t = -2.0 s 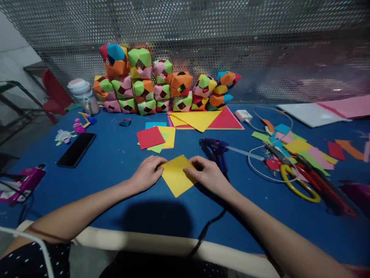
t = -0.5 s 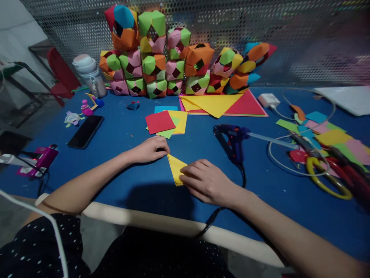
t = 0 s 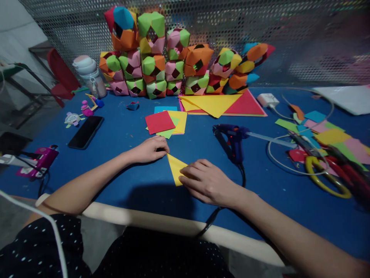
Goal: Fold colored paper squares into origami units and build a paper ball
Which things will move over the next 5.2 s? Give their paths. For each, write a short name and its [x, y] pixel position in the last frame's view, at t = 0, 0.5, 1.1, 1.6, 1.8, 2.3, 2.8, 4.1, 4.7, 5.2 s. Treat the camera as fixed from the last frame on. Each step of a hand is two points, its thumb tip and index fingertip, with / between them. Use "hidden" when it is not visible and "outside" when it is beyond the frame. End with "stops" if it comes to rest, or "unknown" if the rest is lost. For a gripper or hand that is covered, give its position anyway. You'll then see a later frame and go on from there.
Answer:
small yellow paper square: [176, 169] [177, 170] [177, 169] [182, 171] [183, 168] [187, 175] [189, 174] [184, 151] [188, 157] [184, 167]
left hand: [166, 152]/[169, 156] [172, 151]/[172, 154] [172, 153]/[173, 156] [179, 168]/[183, 169] [180, 173]/[179, 174] [180, 171]/[179, 167] [179, 170]/[181, 162] [175, 150]/[172, 153] [178, 151]/[175, 150] [170, 152]/[174, 154]
right hand: [187, 185]/[180, 181] [187, 186]/[180, 181] [189, 186]/[179, 182] [188, 185]/[182, 183] [189, 185]/[184, 184] [199, 171]/[187, 168] [219, 179]/[211, 186] [198, 150]/[200, 135] [196, 156]/[194, 141] [196, 164]/[191, 165]

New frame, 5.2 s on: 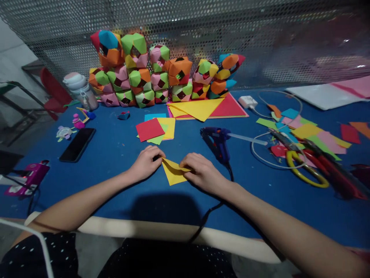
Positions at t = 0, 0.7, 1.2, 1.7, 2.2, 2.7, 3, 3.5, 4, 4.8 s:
small yellow paper square: [175, 172] [171, 171] [171, 171] [171, 171] [171, 171] [171, 171] [171, 171] [175, 173] [177, 174] [183, 174]
left hand: [161, 158]/[165, 160] [161, 156]/[165, 159] [160, 156]/[164, 159] [159, 156]/[164, 159] [159, 156]/[164, 159] [159, 157]/[164, 160] [162, 156]/[164, 159] [173, 173]/[175, 173] [174, 175]/[173, 173] [174, 174]/[175, 169]
right hand: [185, 168]/[181, 170] [182, 174]/[177, 175] [182, 177]/[179, 177] [182, 182]/[179, 179] [183, 187]/[177, 180] [183, 187]/[175, 180] [184, 187]/[175, 181] [183, 187]/[175, 180] [185, 186]/[175, 179] [213, 175]/[206, 180]

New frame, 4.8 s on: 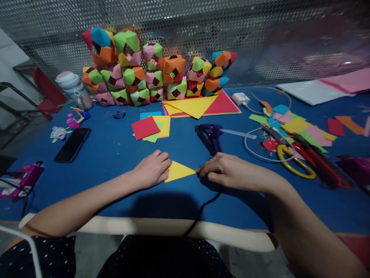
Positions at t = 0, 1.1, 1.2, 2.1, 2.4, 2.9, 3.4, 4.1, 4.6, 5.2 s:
small yellow paper square: [178, 171] [175, 160] [176, 161] [181, 170] [182, 171] [181, 173] [184, 167] [182, 168] [187, 160] [181, 171]
left hand: [169, 171]/[171, 167] [169, 161]/[169, 160] [172, 161]/[173, 161] [178, 168]/[172, 174] [178, 168]/[172, 173] [180, 167]/[173, 173] [181, 165]/[175, 172] [179, 166]/[174, 171] [171, 169]/[175, 163] [181, 165]/[177, 172]
right hand: [206, 170]/[201, 176] [181, 152]/[185, 157] [182, 152]/[185, 158] [181, 150]/[184, 152] [178, 155]/[182, 158] [174, 164]/[175, 161] [183, 150]/[182, 154] [185, 146]/[187, 153] [192, 143]/[190, 150] [182, 150]/[182, 155]

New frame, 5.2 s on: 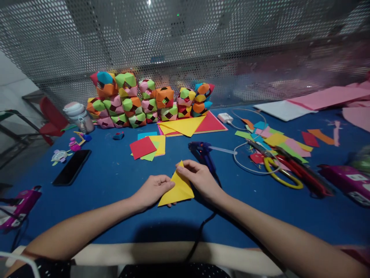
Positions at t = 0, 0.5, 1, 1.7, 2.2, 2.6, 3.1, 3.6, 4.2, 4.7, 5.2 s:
small yellow paper square: [179, 188] [180, 187] [169, 175] [169, 165] [164, 168] [163, 173] [161, 173] [164, 180] [165, 184] stops
left hand: [178, 182]/[175, 190] [178, 183]/[175, 189] [165, 170]/[169, 174] [165, 175]/[166, 165] [157, 167]/[163, 164] [158, 168]/[161, 163] [161, 172]/[160, 166] [154, 173]/[159, 166] [155, 175]/[162, 177] [156, 177]/[162, 178] [155, 177]/[159, 177]
right hand: [178, 167]/[179, 172] [180, 165]/[183, 172] [177, 170]/[179, 179] [180, 165]/[180, 176] [178, 169]/[183, 179] [177, 176]/[183, 182] [170, 173]/[169, 173] [176, 178]/[181, 182] [176, 179]/[173, 183] [176, 181]/[167, 179] [179, 182]/[174, 182]

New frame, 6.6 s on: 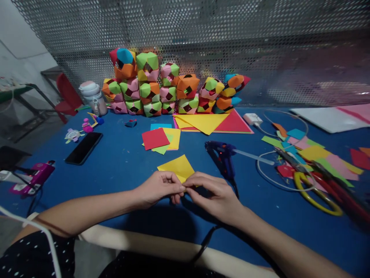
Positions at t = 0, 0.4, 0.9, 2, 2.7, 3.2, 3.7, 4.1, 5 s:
left hand: [186, 188]/[180, 191] [189, 201]/[181, 200] [191, 206]/[181, 203] [182, 201]/[180, 203] [173, 215]/[165, 221] [193, 249]/[196, 258] [200, 217]/[198, 224] [183, 196]/[189, 201] unknown
right hand: [189, 190]/[183, 189] [187, 196]/[186, 201] [186, 200]/[186, 203] [181, 201]/[185, 208] [211, 186]/[223, 192] [262, 207]/[266, 213] [181, 232]/[163, 207] [193, 196]/[177, 186] [189, 233]/[183, 225]

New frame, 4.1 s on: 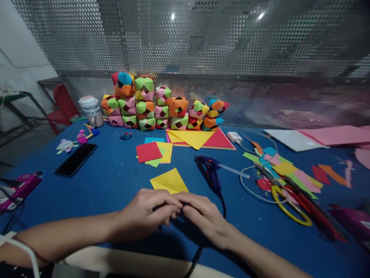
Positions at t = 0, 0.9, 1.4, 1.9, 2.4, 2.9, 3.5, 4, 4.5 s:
small yellow paper square: [171, 183] [171, 183] [171, 183] [173, 186] [172, 187] [174, 189] [180, 183] [173, 182] [175, 184]
right hand: [184, 207]/[170, 198] [180, 244]/[175, 237] [233, 229]/[244, 241] [266, 208]/[263, 205] [185, 185]/[182, 174] [179, 184]/[178, 169] [193, 180]/[187, 171] [188, 175]/[188, 161] [184, 179]/[183, 166]

